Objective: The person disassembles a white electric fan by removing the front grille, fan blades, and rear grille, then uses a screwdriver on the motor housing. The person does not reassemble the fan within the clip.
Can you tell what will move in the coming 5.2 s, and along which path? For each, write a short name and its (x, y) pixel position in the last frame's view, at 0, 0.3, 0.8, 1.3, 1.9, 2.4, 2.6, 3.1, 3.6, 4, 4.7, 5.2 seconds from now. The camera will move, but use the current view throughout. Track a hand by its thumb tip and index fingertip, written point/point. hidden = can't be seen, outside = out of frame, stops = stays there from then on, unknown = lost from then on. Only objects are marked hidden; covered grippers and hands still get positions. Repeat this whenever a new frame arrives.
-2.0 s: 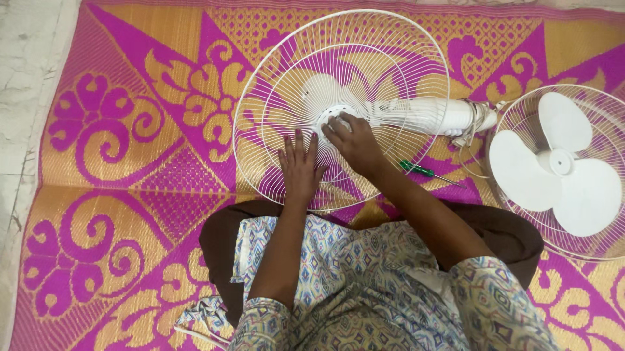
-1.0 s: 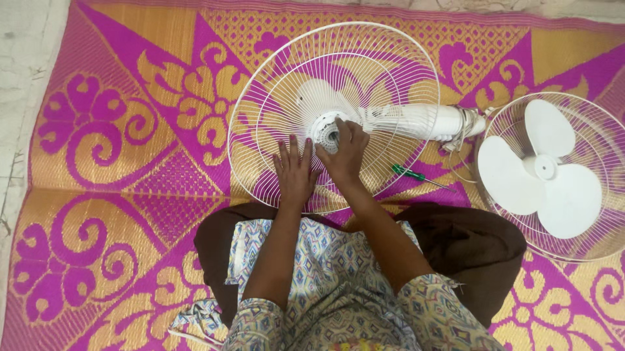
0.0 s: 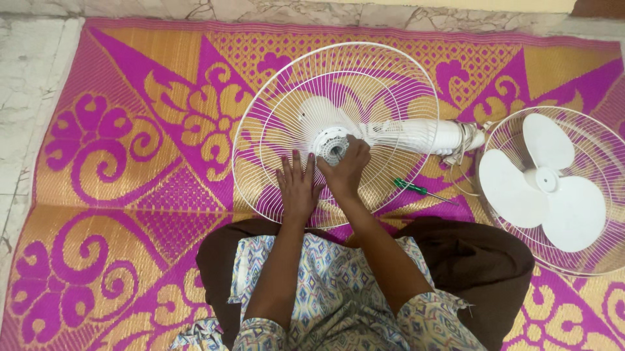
right hand: (318, 159)/(350, 137) (330, 167)/(336, 138) (320, 161)/(348, 136) (329, 168)/(337, 139) (314, 158)/(336, 138) (331, 162)/(318, 151) (324, 164)/(325, 143) (317, 157)/(347, 137) (324, 168)/(328, 141) (320, 161)/(331, 140) (331, 165)/(319, 157) (324, 165)/(330, 141)

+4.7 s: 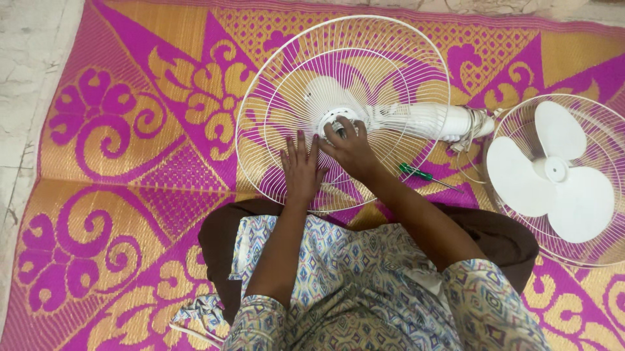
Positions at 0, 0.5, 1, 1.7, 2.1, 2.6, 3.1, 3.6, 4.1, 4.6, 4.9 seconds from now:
round white plastic lock nut: (340, 131) (340, 134) (341, 133) (341, 132) (340, 135) (340, 133) (340, 137) (341, 141) (340, 142) (338, 147) (339, 155)
right hand: (334, 146)/(322, 137) (326, 145)/(333, 120) (333, 147)/(323, 134) (334, 147)/(324, 133) (326, 144)/(341, 117) (333, 149)/(323, 129) (329, 151)/(345, 119) (334, 158)/(348, 121) (337, 154)/(354, 123) (343, 151)/(352, 142) (349, 156)/(349, 154)

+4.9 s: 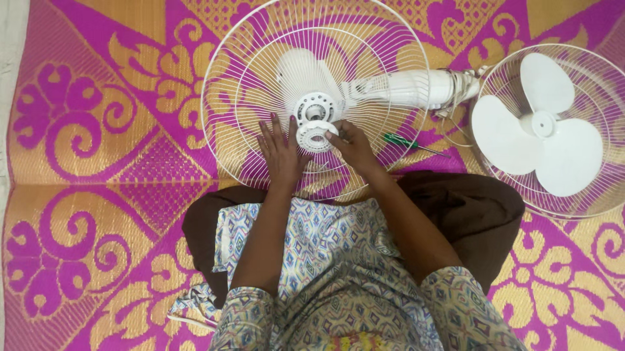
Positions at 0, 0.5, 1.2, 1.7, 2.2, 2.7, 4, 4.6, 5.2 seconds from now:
white wire rear fan grille: (314, 101) (309, 97) (301, 94) (296, 90) (300, 104) (304, 99) (312, 101) (312, 104) (306, 104)
round white plastic lock nut: (316, 137) (373, 134) (465, 107) (417, 103) (413, 88) (442, 91) (429, 115) stops
white fan motor and stand: (369, 91) (369, 91) (369, 91) (369, 91) (359, 64) (348, 65) stops
left hand: (312, 158)/(292, 117) (310, 153)/(293, 115) (318, 147)/(309, 120) (317, 149)/(313, 122) (317, 146)/(316, 128) (320, 145)/(319, 124) (234, 143)/(231, 139) (307, 140)/(276, 120) (314, 129)/(284, 94)
right hand: (326, 136)/(327, 135) (391, 136)/(385, 132) (477, 101)/(468, 103) (421, 88)/(415, 89) (418, 74)/(413, 70) (445, 86)/(460, 70) (400, 100)/(396, 99) (408, 93)/(400, 95) (402, 89)/(395, 94)

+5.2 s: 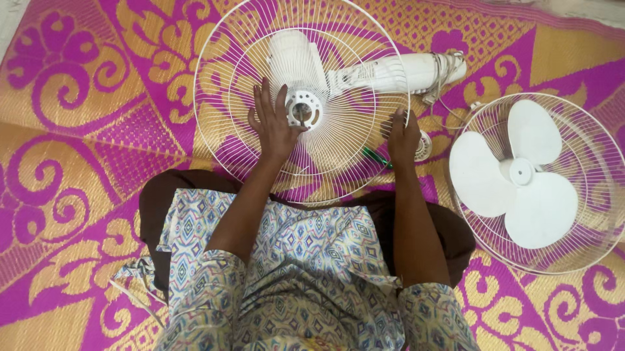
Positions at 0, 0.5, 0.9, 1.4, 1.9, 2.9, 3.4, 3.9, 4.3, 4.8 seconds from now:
white wire rear fan grille: (303, 102) (303, 104) (304, 102) (296, 106) (299, 103) (375, 93) (514, 113) (558, 177) (538, 174) (542, 178)
left hand: (306, 130)/(283, 87) (305, 125)/(268, 69) (304, 110)/(262, 52) (262, 134)/(217, 103) (226, 128)/(216, 121) (246, 123)/(260, 96) (263, 125)/(268, 115) (263, 123)/(266, 117) (265, 126)/(269, 120) (270, 128)/(273, 119)
right hand: (400, 111)/(393, 114) (396, 108)/(391, 114) (393, 107)/(391, 111) (386, 114)/(384, 116) (369, 157)/(378, 132) (443, 173)/(458, 148) (493, 212)/(511, 204) (491, 234)/(494, 230) (488, 230)/(488, 224) (506, 215)/(534, 240)

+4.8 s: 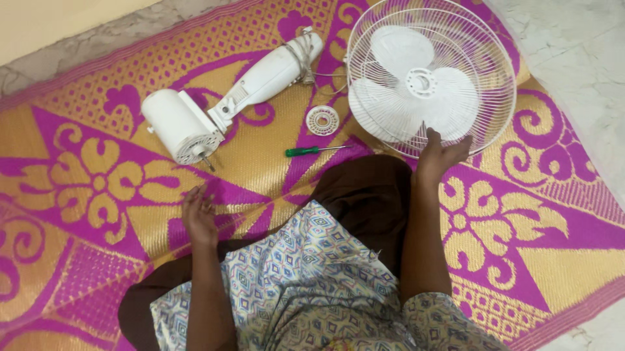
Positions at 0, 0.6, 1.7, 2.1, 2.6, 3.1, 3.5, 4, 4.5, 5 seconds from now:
white fan motor and stand: (233, 101) (233, 101) (239, 106) (238, 107) (268, 137) (256, 125) (254, 129) (255, 127) (266, 130) (267, 132)
left hand: (199, 197)/(197, 188) (207, 200)/(208, 192) (206, 150)/(210, 155) (196, 135)/(197, 137) (249, 176)/(250, 176) (209, 166)/(217, 164) (202, 177)/(196, 166) (200, 186)/(190, 169) (196, 176)/(190, 158) (201, 172)/(189, 162)
right hand: (430, 131)/(466, 134) (269, 168)/(268, 150) (277, 174)/(268, 147) (271, 171)/(265, 126) (273, 178)/(255, 130) (273, 184)/(250, 141) (267, 178)/(251, 142) (265, 168)/(250, 144) (277, 158)/(273, 136) (314, 147)/(321, 132)

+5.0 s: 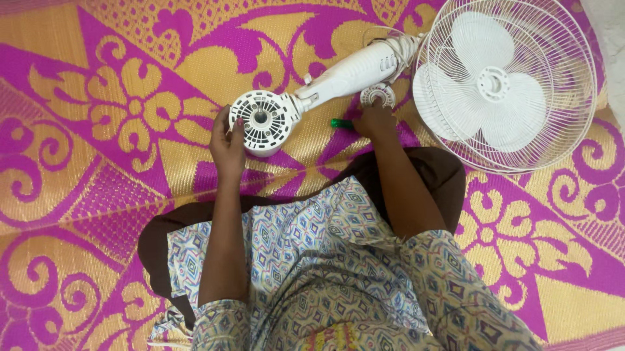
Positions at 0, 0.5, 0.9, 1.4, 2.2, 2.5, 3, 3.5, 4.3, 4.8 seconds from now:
white fan motor and stand: (316, 93) (313, 88) (312, 89) (314, 92) (292, 113) (281, 113) (282, 107) stops
green-handled screwdriver: (352, 125) (355, 123) (331, 110) (335, 144) (250, 317) (201, 197) (215, 124) (199, 115) (168, 133) (171, 139)
left hand: (239, 121)/(228, 108) (249, 132)/(229, 113) (253, 132)/(232, 114) (255, 131)/(234, 115) (237, 161)/(214, 147) (231, 160)/(205, 144) (231, 153)/(205, 135) stops
right hand: (354, 122)/(364, 108) (339, 124)/(338, 118) (336, 112)/(337, 100) (352, 109)/(357, 93) (281, 187)/(281, 165) (258, 122)/(255, 98) (282, 69)/(274, 56) (272, 79)/(267, 73) (246, 104)/(242, 98) (244, 114)/(241, 112)

